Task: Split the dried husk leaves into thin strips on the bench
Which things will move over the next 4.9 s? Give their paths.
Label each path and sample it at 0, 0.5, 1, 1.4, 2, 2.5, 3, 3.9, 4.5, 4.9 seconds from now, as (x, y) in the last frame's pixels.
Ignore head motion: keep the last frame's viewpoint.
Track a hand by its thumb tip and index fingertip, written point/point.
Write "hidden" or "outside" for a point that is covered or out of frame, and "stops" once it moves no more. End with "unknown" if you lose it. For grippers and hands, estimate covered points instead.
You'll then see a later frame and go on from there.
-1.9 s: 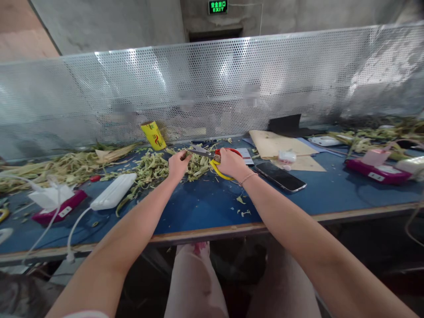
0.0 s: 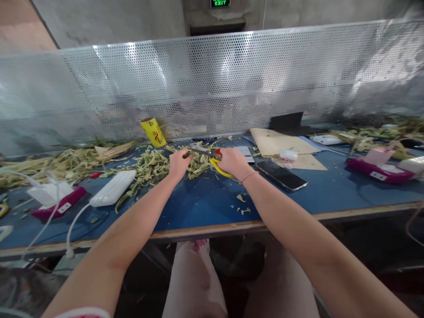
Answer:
left hand: (192, 154)/(191, 157) (193, 154)/(191, 157) (186, 150)/(187, 154) (187, 152)/(188, 150) (188, 151)/(189, 148) (190, 152)/(191, 149) (191, 153)/(191, 151) (188, 149)/(188, 149) (191, 150)/(192, 151) (192, 150)/(192, 151)

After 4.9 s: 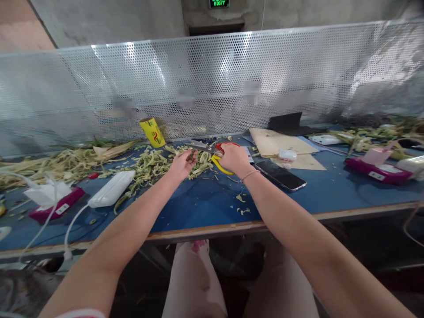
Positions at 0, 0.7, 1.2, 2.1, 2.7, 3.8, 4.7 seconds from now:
red and yellow scissors: (215, 152) (220, 149) (216, 151) (217, 150) (221, 163) (220, 171) (220, 171)
small dried husk piece: (191, 155) (192, 157) (191, 154) (192, 154) (193, 154) (205, 154) (206, 154)
left hand: (192, 150)/(192, 151) (192, 150)/(192, 151) (192, 148)/(192, 149) (192, 148)/(192, 149) (197, 151)/(192, 152) (209, 160)/(201, 154) (207, 154)/(202, 158)
right hand: (218, 157)/(221, 154) (224, 153)/(225, 154) (218, 156)/(220, 151) (222, 157)/(224, 155) (223, 167)/(226, 165) (210, 151)/(207, 152) (209, 153)/(209, 158)

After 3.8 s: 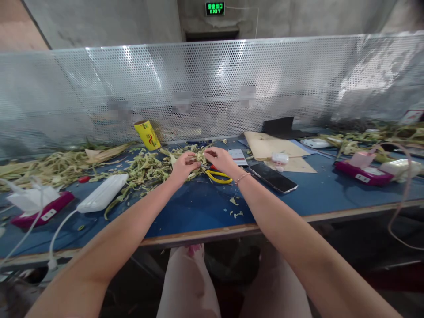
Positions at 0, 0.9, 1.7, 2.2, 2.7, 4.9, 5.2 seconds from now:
small dried husk piece: (200, 157) (200, 158) (200, 157) (199, 161) (201, 164) (156, 153) hidden
left hand: (203, 164)/(196, 158) (201, 158)/(196, 161) (207, 163)/(201, 161) (205, 164)/(199, 161) (198, 167)/(202, 167) (165, 156)/(160, 147) (181, 166)/(177, 164)
right hand: (204, 154)/(202, 155) (203, 157)/(204, 162) (203, 154)/(207, 159) (209, 150)/(207, 153) (208, 161)/(204, 161) (207, 161)/(203, 161) (206, 163)/(202, 164)

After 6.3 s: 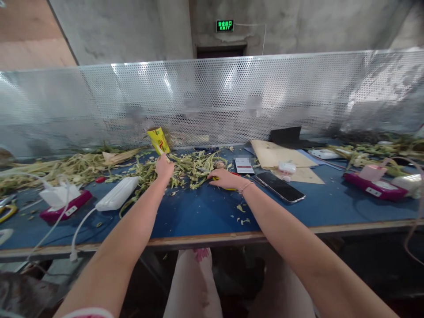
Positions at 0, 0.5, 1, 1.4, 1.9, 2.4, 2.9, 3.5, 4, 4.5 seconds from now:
pale triangular husk piece: (165, 157) (174, 165) stops
broad green husk leaf: hidden hidden (184, 163) (202, 156) (205, 155) (210, 161) (210, 165) (212, 177) (208, 172) (209, 171)
left hand: (171, 163)/(169, 155) (183, 174)/(188, 168) (182, 166)/(186, 164) (196, 169)/(201, 152) (204, 167)/(208, 153) (203, 166)/(207, 165) (209, 168)/(207, 169) (212, 166)/(212, 169) (207, 160)/(205, 164) (205, 161)/(204, 165)
right hand: (210, 183)/(207, 180) (210, 183)/(207, 180) (211, 182)/(208, 181) (212, 164)/(211, 161) (214, 164)/(211, 164) (215, 161)/(213, 164) (211, 166)/(210, 163) (206, 162)/(208, 159) (208, 163)/(211, 160) (213, 164)/(213, 161)

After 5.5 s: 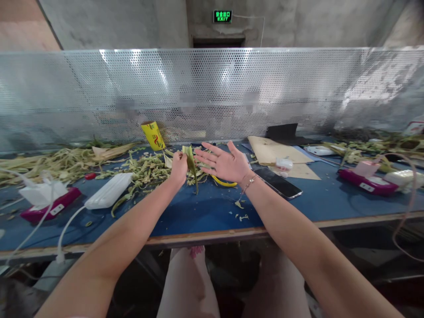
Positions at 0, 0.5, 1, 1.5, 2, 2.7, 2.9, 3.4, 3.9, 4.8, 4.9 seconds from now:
broad green husk leaf: (191, 163) (190, 160) (194, 156) (199, 156) (202, 160) (208, 163) stops
left hand: (186, 154)/(185, 154) (187, 154)/(186, 155) (194, 158)/(188, 152) (201, 160)/(196, 161) (204, 159)/(202, 160) (209, 158)/(209, 162) (209, 159)/(210, 162) (207, 159)/(207, 162) (204, 157)/(205, 161) (200, 156)/(201, 159) (199, 156)/(200, 159)
right hand: (223, 139)/(201, 144) (215, 146)/(196, 153) (217, 145)/(196, 157) (202, 165)/(196, 165) (203, 165)/(206, 167) (208, 156)/(214, 165) (210, 155)/(217, 163) (214, 151)/(217, 160) (215, 147)/(220, 158) (214, 150)/(217, 159) (213, 152)/(215, 160)

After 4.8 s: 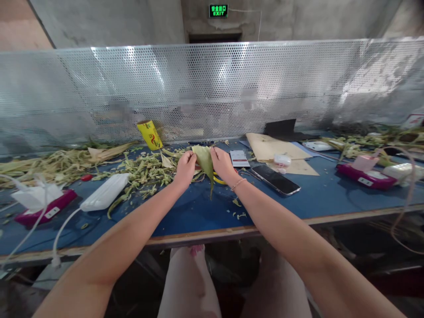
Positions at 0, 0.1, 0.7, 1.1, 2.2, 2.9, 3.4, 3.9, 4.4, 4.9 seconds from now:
thin husk strip: hidden hidden hidden hidden hidden hidden (181, 160) (172, 155) (162, 151) hidden
left hand: (196, 155)/(197, 158) (195, 155)/(196, 159) (195, 155)/(196, 157) (188, 151)/(190, 156) unknown
right hand: (211, 148)/(213, 158) (209, 150)/(211, 159) (210, 154)/(207, 156) (203, 153)/(206, 154) (207, 173)/(207, 170) (211, 180)/(212, 168) (212, 180)/(214, 169) (212, 173)/(211, 167) (211, 173)/(210, 169) (209, 174)/(208, 170)

